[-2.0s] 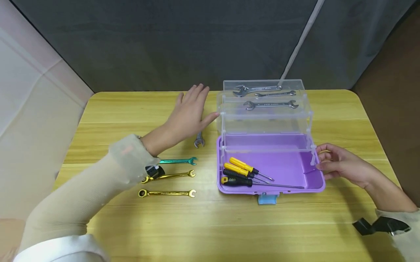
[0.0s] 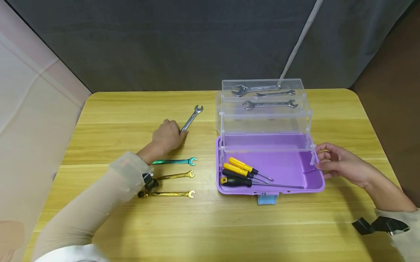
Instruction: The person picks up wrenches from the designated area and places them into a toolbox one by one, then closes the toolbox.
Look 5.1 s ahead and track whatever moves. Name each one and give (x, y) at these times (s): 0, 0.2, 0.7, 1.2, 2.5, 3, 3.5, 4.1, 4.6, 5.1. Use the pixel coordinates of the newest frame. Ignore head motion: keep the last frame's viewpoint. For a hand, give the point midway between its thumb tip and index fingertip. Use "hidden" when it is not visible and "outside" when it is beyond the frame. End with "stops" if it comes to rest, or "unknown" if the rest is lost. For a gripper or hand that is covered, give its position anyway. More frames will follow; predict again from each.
silver open-end wrench: (188, 123) (187, 123) (185, 119) (181, 115) (179, 107) (181, 102) (182, 97) (194, 95) (213, 93) (228, 93)
left hand: (173, 134) (171, 133) (168, 126) (167, 119) (163, 109) (163, 105) (163, 101) (173, 98) (190, 95) (206, 95)

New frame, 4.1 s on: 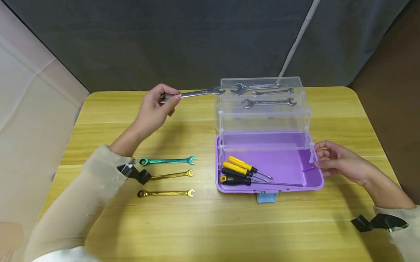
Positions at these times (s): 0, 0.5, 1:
silver open-end wrench: (192, 94) (211, 92) (226, 92)
left hand: (171, 97) (189, 94) (204, 94)

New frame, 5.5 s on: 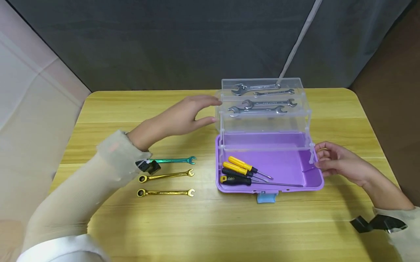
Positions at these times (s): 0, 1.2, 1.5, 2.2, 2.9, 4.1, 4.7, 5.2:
green ratchet wrench: (168, 160) (168, 160) (168, 160) (168, 161) (167, 159) (164, 148) (162, 142) (162, 136)

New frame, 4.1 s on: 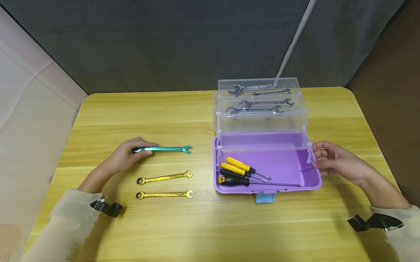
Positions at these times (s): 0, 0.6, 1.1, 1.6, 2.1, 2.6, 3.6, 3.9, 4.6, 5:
green ratchet wrench: (162, 149) (160, 143) (160, 138) (161, 134) (167, 130) (183, 129) (224, 124) (232, 124) (242, 126) (243, 128)
left hand: (147, 149) (144, 144) (143, 140) (143, 136) (149, 133) (164, 132) (205, 127) (214, 125) (225, 125) (220, 127)

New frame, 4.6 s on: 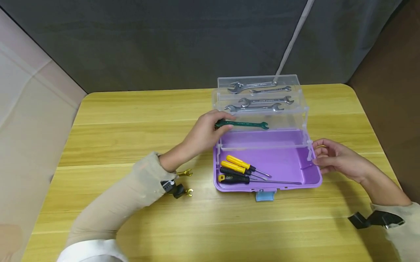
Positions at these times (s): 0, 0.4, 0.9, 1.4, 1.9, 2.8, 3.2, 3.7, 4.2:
green ratchet wrench: (241, 124) (242, 126) (246, 126) (255, 122) stops
left hand: (225, 123) (220, 125) (217, 128) (227, 126) (227, 122) (224, 126) (216, 124) (201, 128) (187, 144)

